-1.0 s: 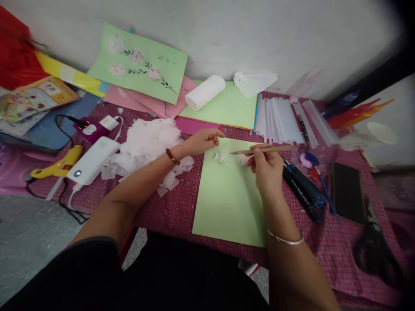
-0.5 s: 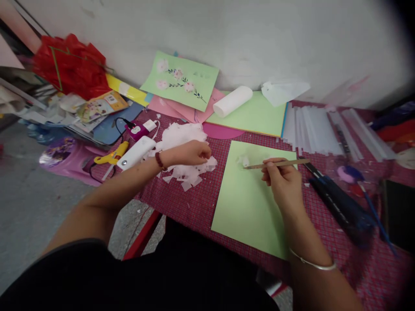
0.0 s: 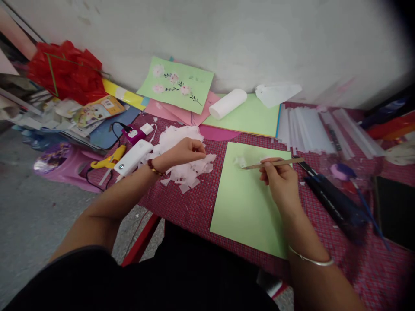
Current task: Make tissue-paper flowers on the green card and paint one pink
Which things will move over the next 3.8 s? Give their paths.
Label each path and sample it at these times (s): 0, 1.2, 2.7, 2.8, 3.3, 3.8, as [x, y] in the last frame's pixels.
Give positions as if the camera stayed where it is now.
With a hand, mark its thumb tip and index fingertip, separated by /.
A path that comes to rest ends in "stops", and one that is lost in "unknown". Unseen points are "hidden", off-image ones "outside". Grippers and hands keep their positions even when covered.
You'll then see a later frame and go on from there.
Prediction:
wooden tweezers: [273, 164] [255, 168] [248, 171] [243, 173] [269, 170] [270, 165]
small white tissue piece: [207, 155] [233, 150] [237, 158] [236, 158] [236, 159] [241, 162]
left hand: [204, 156]/[204, 159] [230, 149]/[232, 150] [237, 154]/[240, 156] [236, 153]/[238, 155] [229, 157]/[236, 155] [230, 164]/[238, 164]
right hand: [264, 162]/[261, 164] [248, 167]/[244, 164] [245, 172]/[238, 169] [241, 173]/[233, 172] [258, 167]/[250, 164] [263, 163]/[256, 163]

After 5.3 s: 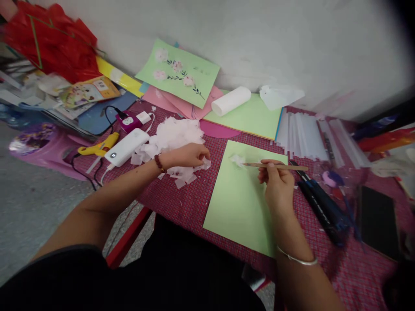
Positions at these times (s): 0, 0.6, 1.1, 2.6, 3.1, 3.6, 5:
wooden tweezers: [275, 166] [276, 166] [275, 167] [263, 163] [284, 167] [265, 169] [275, 168]
small white tissue piece: hidden hidden [206, 163] [234, 156] [241, 162] [238, 165] [240, 161]
left hand: [199, 161]/[208, 161] [204, 147]/[206, 148] [204, 159]/[200, 164] [229, 154]/[228, 155] [236, 161]/[237, 160] [238, 161]/[239, 162] [215, 153]/[216, 156]
right hand: [268, 162]/[263, 163] [270, 162]/[263, 164] [269, 163]/[262, 164] [257, 160]/[251, 160] [279, 162]/[272, 162] [258, 166]/[251, 165] [268, 164]/[261, 164]

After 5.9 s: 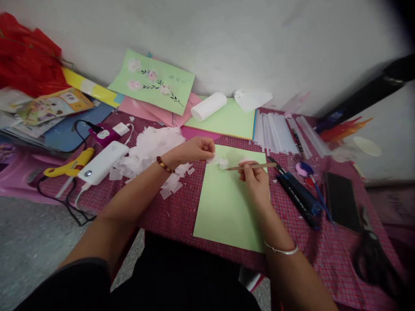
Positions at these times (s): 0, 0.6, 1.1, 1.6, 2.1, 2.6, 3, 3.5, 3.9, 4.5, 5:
wooden tweezers: [252, 167] [248, 163] [247, 165] [251, 163] [241, 167] [239, 169] [253, 166] [257, 166] [257, 166] [244, 166] [243, 162]
small white tissue piece: [211, 159] [213, 159] [210, 158] [223, 164] [223, 163] [221, 162] [221, 162] [221, 162] hidden hidden hidden
small white tissue piece: hidden hidden hidden hidden hidden hidden [191, 171] [195, 169] [224, 163] [211, 151] [219, 159]
left hand: [213, 158]/[211, 156] [214, 159]/[213, 159] [210, 156]/[211, 153] [219, 163]/[220, 165] [220, 161]/[223, 160] [215, 149]/[216, 147] [200, 158]/[198, 160] [192, 168]/[192, 169] [220, 162]/[218, 165] [208, 150]/[207, 151] [211, 158]/[211, 161]
right hand: [245, 164]/[239, 167] [244, 160]/[238, 161] [243, 161]/[237, 163] [247, 159]/[241, 160] [234, 166]/[229, 165] [233, 166]/[227, 166] [248, 162]/[243, 163] [251, 162]/[244, 163] [251, 163]/[245, 163] [237, 163]/[232, 167] [237, 159]/[233, 160]

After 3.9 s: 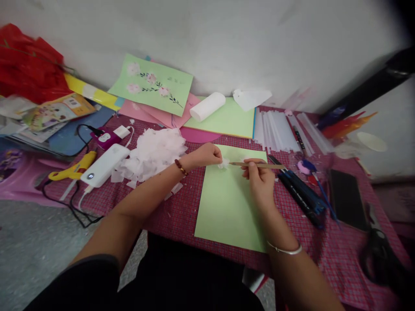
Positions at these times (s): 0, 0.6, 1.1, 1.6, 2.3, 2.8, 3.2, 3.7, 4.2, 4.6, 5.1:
wooden tweezers: [257, 165] [244, 165] [243, 162] [246, 166] [250, 166] [246, 165] [248, 164] [250, 164] [250, 164] [250, 166] [247, 165]
small white tissue piece: [224, 162] [211, 151] [219, 159] [223, 162] [221, 162] [221, 162] [221, 162] [221, 162] hidden hidden hidden
small white tissue piece: hidden hidden hidden hidden hidden hidden hidden [186, 167] [188, 164] [215, 157] hidden
left hand: [219, 162]/[218, 165] [207, 150]/[206, 151] [211, 158]/[211, 161] [217, 161]/[218, 164] [204, 143]/[202, 147] [182, 165]/[187, 164] [182, 170]/[182, 169] [182, 167]/[185, 166] [185, 165]/[182, 164] [213, 152]/[210, 154] [190, 136]/[192, 138]
right hand: [251, 162]/[245, 162] [237, 163]/[232, 166] [237, 158]/[233, 160] [239, 162]/[234, 165] [243, 163]/[237, 164] [240, 162]/[236, 164] [241, 161]/[237, 163] [244, 160]/[239, 162] [245, 160]/[240, 161] [245, 163]/[245, 164] [240, 163]/[241, 165]

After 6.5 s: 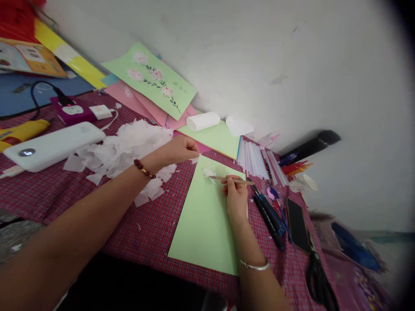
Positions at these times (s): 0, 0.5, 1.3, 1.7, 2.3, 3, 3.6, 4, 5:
wooden tweezers: [232, 181] [236, 181] [236, 182] [232, 182] [227, 183] [240, 182] stops
small white tissue piece: [195, 160] [186, 171] [205, 180] [208, 179] [206, 174] hidden hidden hidden hidden
small white tissue piece: hidden hidden hidden hidden hidden [206, 169] [213, 176] [211, 179] [211, 173]
left hand: [197, 157]/[196, 158] [197, 169]/[195, 167] [206, 176]/[211, 179] [207, 175]/[214, 176] [199, 172]/[200, 173] [200, 165]/[196, 169] [210, 176]/[209, 179] [210, 176]/[213, 177] [204, 177]/[198, 178]
right hand: [229, 176]/[227, 178] [234, 177]/[232, 178] [232, 178]/[230, 179] [229, 178]/[226, 179] [223, 181]/[219, 181] [238, 178]/[233, 179] [233, 177]/[229, 179] [238, 179]/[233, 181] [235, 178]/[230, 179]

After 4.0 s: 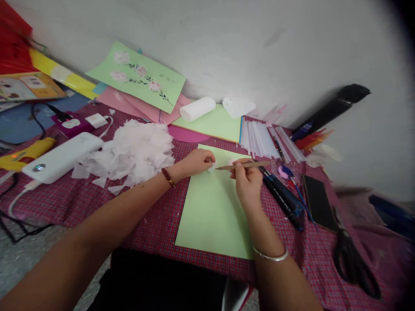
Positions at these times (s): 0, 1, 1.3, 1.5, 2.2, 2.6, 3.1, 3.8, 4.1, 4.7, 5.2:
left hand: [210, 164]/[214, 165] [204, 166]/[197, 168] [206, 159]/[203, 161] [205, 157]/[202, 159] [208, 160]/[206, 160] [209, 165]/[214, 167] [214, 162]/[215, 166] [205, 163]/[205, 163] [205, 158]/[199, 163] [209, 161]/[210, 166] [212, 160]/[211, 159]
right hand: [238, 162]/[234, 165] [234, 162]/[230, 164] [236, 161]/[232, 163] [241, 160]/[237, 162] [235, 159]/[231, 161] [246, 158]/[243, 161] [244, 157]/[241, 160] [243, 158]/[239, 161] [241, 159]/[238, 162] [238, 159]/[234, 162] [231, 161]/[228, 164]

